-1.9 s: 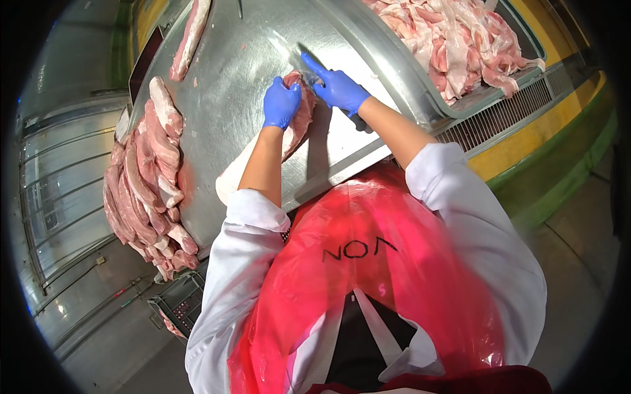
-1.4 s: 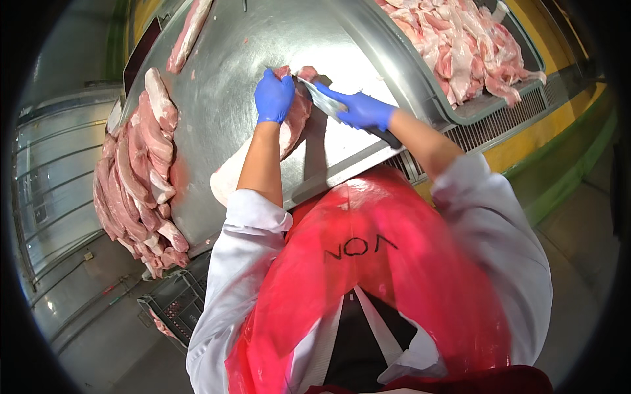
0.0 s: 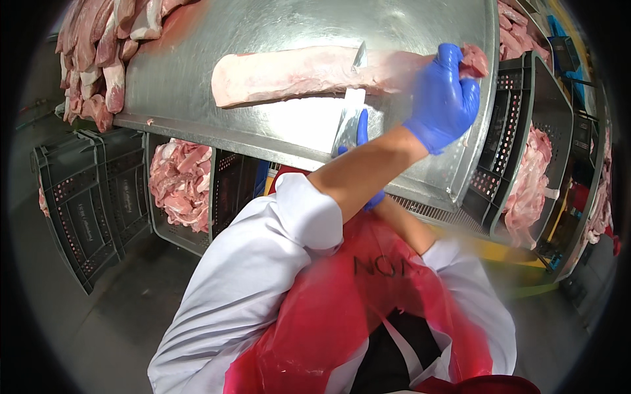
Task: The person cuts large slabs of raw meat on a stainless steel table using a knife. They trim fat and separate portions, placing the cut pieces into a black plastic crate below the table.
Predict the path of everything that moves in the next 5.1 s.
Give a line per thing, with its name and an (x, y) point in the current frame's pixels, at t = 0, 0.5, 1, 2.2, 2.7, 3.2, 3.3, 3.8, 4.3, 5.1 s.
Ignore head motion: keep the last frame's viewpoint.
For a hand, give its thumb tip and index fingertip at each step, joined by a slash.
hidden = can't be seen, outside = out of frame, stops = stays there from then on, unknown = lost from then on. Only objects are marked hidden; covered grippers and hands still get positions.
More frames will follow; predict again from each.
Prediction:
large butcher knife with black handle: (349, 120) (335, 72) (291, 123) (221, 98) (201, 142) (306, 19) (364, 3) (271, 93) (248, 88) (283, 126)
long pork loin slab: (320, 74) (298, 73) (262, 90) (90, 242) (331, 50) (331, 50) (359, 27) (351, 29) stops
long strip of pork fat: (404, 71) (416, 74) (395, 85) (250, 86) (163, 24) hidden hidden (293, 40) (277, 43) (275, 52)
tapered lean pork trimming: (471, 62) (494, 96) (498, 117) hidden hidden hidden hidden (230, 94) (213, 104) (187, 135)
left hand: (469, 77)/(464, 57) (484, 107)/(481, 87) (483, 147)/(490, 118) unknown
right hand: (352, 95)/(362, 74) (327, 90)/(342, 65) (283, 142)/(307, 106) (221, 129)/(234, 95) (210, 146)/(198, 115) (311, 22)/outside (352, 10)/outside (295, 106)/(278, 72) (270, 106)/(251, 79) (316, 143)/(284, 116)

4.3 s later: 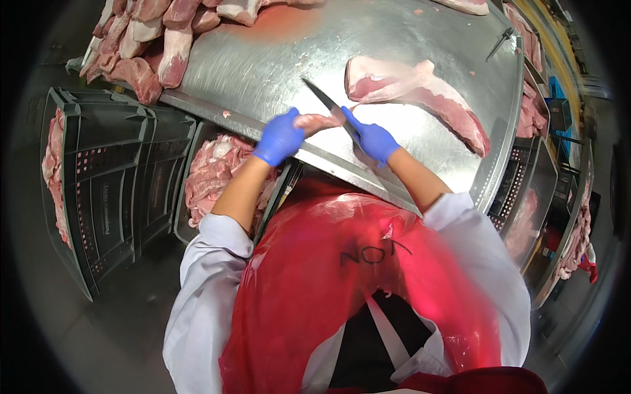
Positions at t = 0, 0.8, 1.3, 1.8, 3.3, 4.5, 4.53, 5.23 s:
large butcher knife with black handle: (343, 118) (372, 162) (374, 88) (514, 123) (512, 256) (359, 148) (353, 147) (326, 137)
honing steel with black handle: (500, 43) (500, 43) (500, 43) hidden (490, 59) (292, 102) (291, 103) (294, 118)
long strip of pork fat: (386, 92) (382, 99) (401, 78) hidden hidden hidden hidden hidden
tapered lean pork trimming: (312, 123) (270, 144) (209, 180) hidden hidden hidden hidden hidden
left hand: (305, 132)/(300, 125) (249, 147)/(248, 144) (202, 194)/(199, 191) (218, 162)/(206, 153) (440, 78)/(433, 84) (271, 136)/(261, 123) (269, 137)/(260, 126) (271, 171)/(263, 165)
right hand: (360, 141)/(348, 111) (396, 183)/(377, 155) (362, 101)/(377, 77) (513, 125)/(531, 106) (499, 264)/(511, 262) (371, 165)/(371, 128) (366, 165)/(363, 127) (342, 146)/(329, 118)

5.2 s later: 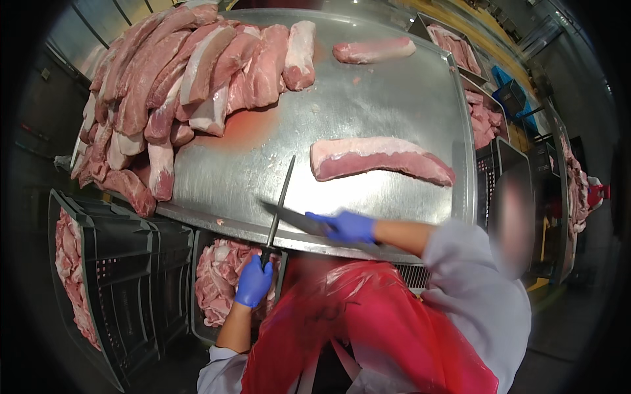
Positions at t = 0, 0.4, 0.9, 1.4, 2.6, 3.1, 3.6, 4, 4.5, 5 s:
large butcher knife with black handle: (308, 225) (267, 135) (400, 169) (401, 236) (464, 215) (447, 169) (435, 186) (430, 188) (420, 160) (398, 173)
long pork loin slab: (383, 157) (383, 157) (383, 157) (383, 157) (388, 163) (386, 160) (388, 162) (387, 158) (391, 154) (405, 154)
honing steel with black handle: (277, 217) (288, 218) (253, 182) (388, 190) (441, 113) stops
left hand: (270, 264)/(262, 261) (270, 266)/(270, 269) (244, 246)/(243, 239) (306, 233)/(306, 218) (436, 167)/(431, 162) (434, 154)/(430, 155) (438, 156)/(433, 154) (444, 145)/(441, 145) (451, 138)/(449, 139) (468, 126)/(465, 137)
right hand: (323, 228)/(305, 208) (275, 156)/(278, 131) (406, 193)/(405, 174) (409, 249)/(408, 249) (464, 225)/(458, 226) (444, 173)/(458, 162) (434, 195)/(442, 180) (428, 192)/(441, 177) (418, 167)/(424, 152) (401, 173)/(409, 156)

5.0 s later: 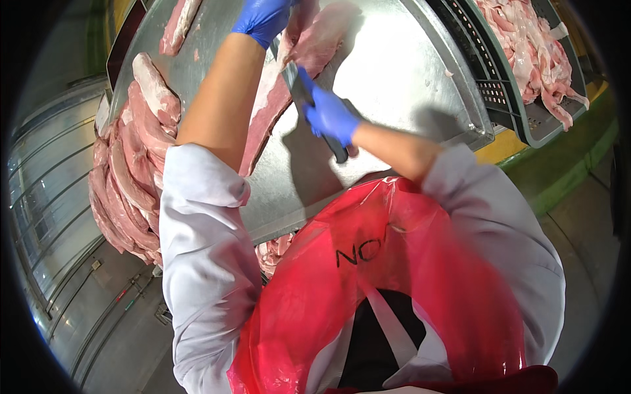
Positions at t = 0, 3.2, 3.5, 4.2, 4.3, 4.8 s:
large butcher knife with black handle: (304, 98) (236, 203) (305, 184) (347, 156) (347, 159) (342, 150)
thin strip of fatty pork: (294, 25) hidden (196, 65) (336, 89) (335, 92) (347, 87)
short pink pork trimming: hidden hidden hidden (294, 176) (300, 179) (255, 225)
right hand: (306, 96)/(303, 62) (249, 203)/(219, 189) (333, 187)/(294, 175) (372, 163)/(342, 144) (364, 159)/(333, 146) (368, 144)/(337, 136)

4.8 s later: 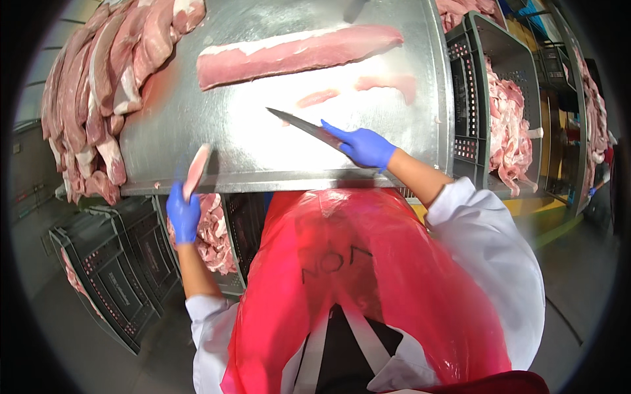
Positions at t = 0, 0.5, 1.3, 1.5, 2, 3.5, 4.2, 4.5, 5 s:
large butcher knife with black handle: (323, 135) (432, 110) (302, 120) (275, 117) (369, 98) (401, 111) (412, 147) (424, 133) (383, 67)
long pork loin slab: (299, 52) (299, 52) (299, 52) (299, 52) (299, 52) (299, 52) (296, 89) (308, 87) (307, 81)
thin strip of fatty pork: (360, 87) (365, 87) (297, 133) (292, 133) (251, 128) hidden hidden hidden hidden
small pink meat scrap: (407, 90) (407, 90) (407, 90) (271, 100) (336, 71) hidden hidden hidden hidden
left hand: (194, 195)/(186, 186) (368, 93)/(372, 79) (299, 136)/(288, 131) (294, 137)/(285, 134) (243, 138)/(236, 138) (177, 197)/(170, 188) (319, 61)/(309, 62) (356, 55)/(351, 58) (365, 66)/(359, 66)
right hand: (348, 141)/(327, 120) (425, 120)/(438, 103) (331, 131)/(312, 116) (301, 124)/(281, 109) (378, 113)/(367, 94) (405, 131)/(397, 125) (406, 162)/(402, 160) (417, 147)/(415, 148) (387, 84)/(398, 61)

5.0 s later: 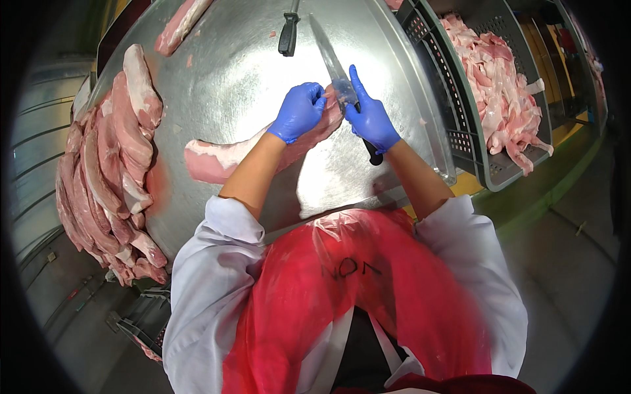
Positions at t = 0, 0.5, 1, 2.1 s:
large butcher knife with black handle: (343, 91) (408, 116) (356, 93) (340, 133)
long pork loin slab: (271, 150) (290, 140) (282, 141) (291, 139)
left hand: (325, 99)/(319, 101) (341, 93)/(334, 87) (322, 85)/(316, 85) (350, 65)/(344, 61)
right hand: (354, 108)/(357, 76) (405, 136)/(420, 107) (356, 109)/(368, 72) (338, 143)/(338, 104)

